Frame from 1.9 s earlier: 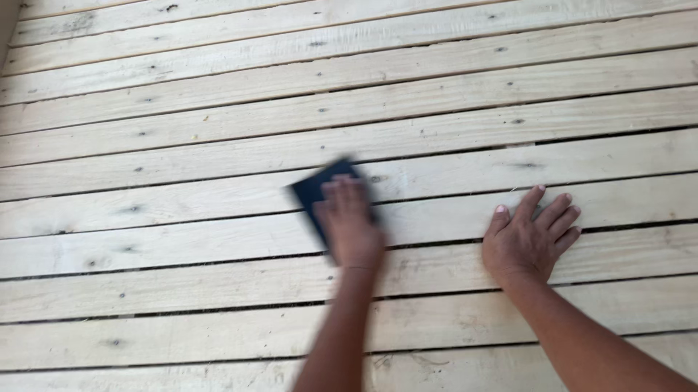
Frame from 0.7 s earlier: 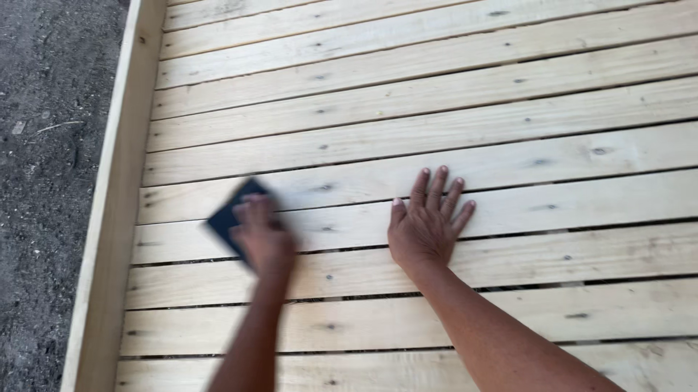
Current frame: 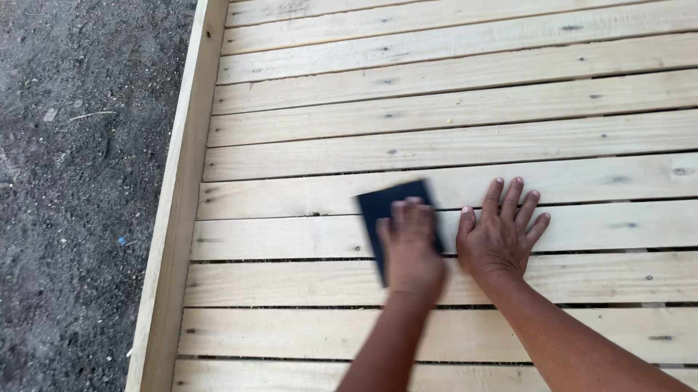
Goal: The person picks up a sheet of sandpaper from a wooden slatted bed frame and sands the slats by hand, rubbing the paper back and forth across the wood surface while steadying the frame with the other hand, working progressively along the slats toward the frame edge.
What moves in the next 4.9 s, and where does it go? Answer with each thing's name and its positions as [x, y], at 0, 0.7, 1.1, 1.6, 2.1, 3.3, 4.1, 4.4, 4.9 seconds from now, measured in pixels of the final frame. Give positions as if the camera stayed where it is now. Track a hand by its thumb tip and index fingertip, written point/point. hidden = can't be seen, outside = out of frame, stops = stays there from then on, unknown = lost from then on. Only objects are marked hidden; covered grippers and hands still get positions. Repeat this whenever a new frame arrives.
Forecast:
dark sandpaper sheet: [399, 229] [431, 198] [265, 194] [252, 199] [327, 216] [339, 221] [294, 267] [287, 231] [303, 264]
left hand: [406, 252]/[402, 206] [434, 219]/[432, 178] [308, 194]/[295, 162] [288, 207]/[288, 171] [342, 238]/[352, 194] [352, 238]/[368, 196] [322, 278]/[313, 225] [316, 258]/[306, 212] [328, 274]/[320, 224]

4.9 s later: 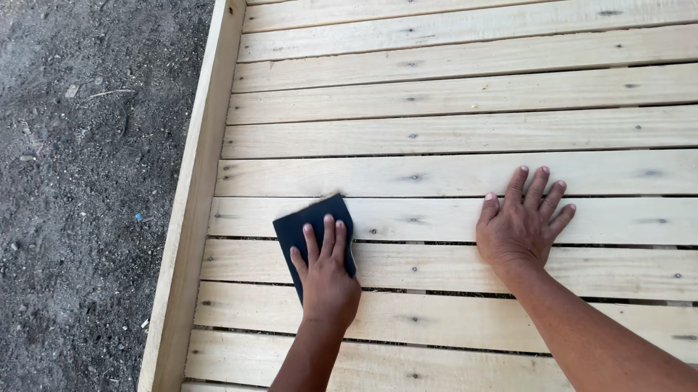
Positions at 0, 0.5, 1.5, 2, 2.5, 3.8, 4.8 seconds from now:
dark sandpaper sheet: [316, 246] [314, 247] [419, 250] [377, 259] [327, 260] [365, 273] [276, 284]
left hand: [341, 258]/[335, 207] [338, 264]/[336, 213] [430, 280]/[432, 229] [392, 283]/[386, 234] [350, 277]/[333, 230] [371, 299]/[388, 252] [298, 295]/[293, 250]
right hand: [489, 199]/[526, 169] [489, 199]/[524, 169] [488, 196]/[524, 166] [490, 188]/[521, 158] [442, 263]/[477, 231] stops

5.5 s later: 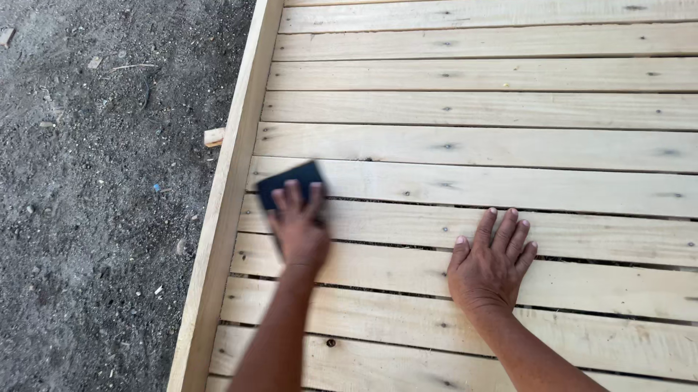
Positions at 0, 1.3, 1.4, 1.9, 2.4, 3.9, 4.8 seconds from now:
dark sandpaper sheet: [294, 207] [397, 232] [392, 232] [490, 234] [418, 219] [541, 242] [506, 228]
left hand: [326, 216]/[327, 182] [407, 257]/[408, 215] [394, 260]/[409, 216] [502, 264]/[503, 214] [436, 238]/[438, 194] [541, 259]/[578, 218] [521, 248]/[524, 198]
right hand: [462, 239]/[496, 211] [459, 245]/[469, 212] [462, 250]/[465, 215] [600, 255]/[616, 227] [580, 256]/[598, 226] [686, 263]/[686, 228] [681, 266]/[689, 232]

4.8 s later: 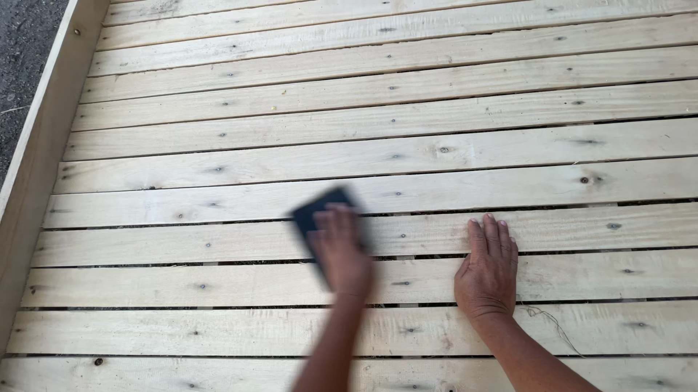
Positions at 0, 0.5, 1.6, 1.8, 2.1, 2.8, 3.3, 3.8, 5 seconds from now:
dark sandpaper sheet: [332, 233] [266, 244] [221, 242] [329, 240] [286, 248] [217, 268] [319, 241] [365, 242] [516, 239]
left hand: [350, 249]/[343, 204] [300, 246]/[287, 208] [269, 242]/[264, 214] [344, 258]/[341, 210] [302, 264]/[315, 222] [268, 264]/[260, 232] [340, 257]/[343, 215] [369, 263]/[386, 219] [513, 265]/[541, 220]
right hand: [471, 252]/[476, 220] [471, 252]/[476, 221] [471, 253]/[476, 222] [471, 254]/[476, 222] [473, 252]/[476, 221] [474, 251]/[479, 219] [472, 250]/[473, 218] [489, 244]/[493, 207] [608, 227]/[647, 208]

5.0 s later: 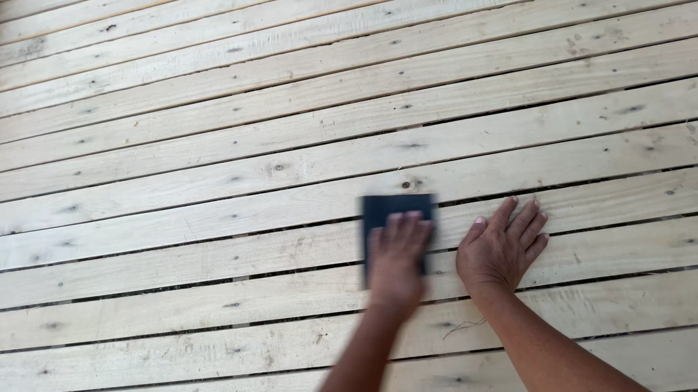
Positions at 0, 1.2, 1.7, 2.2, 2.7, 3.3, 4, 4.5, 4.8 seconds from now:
dark sandpaper sheet: [397, 240] [287, 246] [279, 257] [280, 274] [410, 236] [411, 247] [351, 245] [414, 230] [219, 251]
left hand: [397, 265]/[417, 219] [315, 267]/[304, 224] [308, 273]/[299, 232] [304, 290]/[304, 238] [416, 271]/[426, 222] [417, 284]/[426, 233] [357, 268]/[375, 220] [414, 259]/[419, 213] [263, 245]/[249, 217]

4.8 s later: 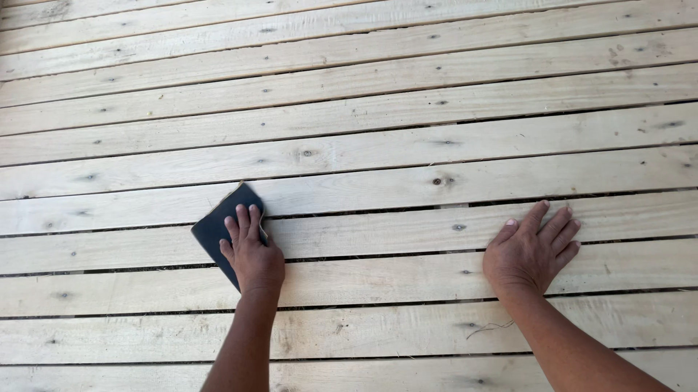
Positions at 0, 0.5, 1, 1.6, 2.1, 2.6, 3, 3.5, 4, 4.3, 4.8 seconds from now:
dark sandpaper sheet: [233, 234] [309, 235] [381, 209] [366, 199] [427, 182] [376, 171] [247, 182] [291, 192] [416, 167] [499, 166] [355, 163]
left hand: [277, 232]/[266, 202] [324, 252]/[345, 209] [379, 230]/[405, 189] [369, 222]/[389, 177] [435, 210]/[435, 164] [393, 191]/[386, 141] [294, 187]/[268, 156] [341, 196]/[318, 162] [438, 177]/[441, 137] [514, 187]/[505, 138] [392, 162]/[366, 132]
right hand: [511, 223]/[547, 202] [509, 221]/[547, 200] [511, 224]/[547, 201] [463, 194]/[491, 165] [458, 208]/[490, 170] [461, 199]/[491, 169] [455, 200]/[485, 170] [561, 173]/[581, 138] [597, 182]/[633, 154] stops

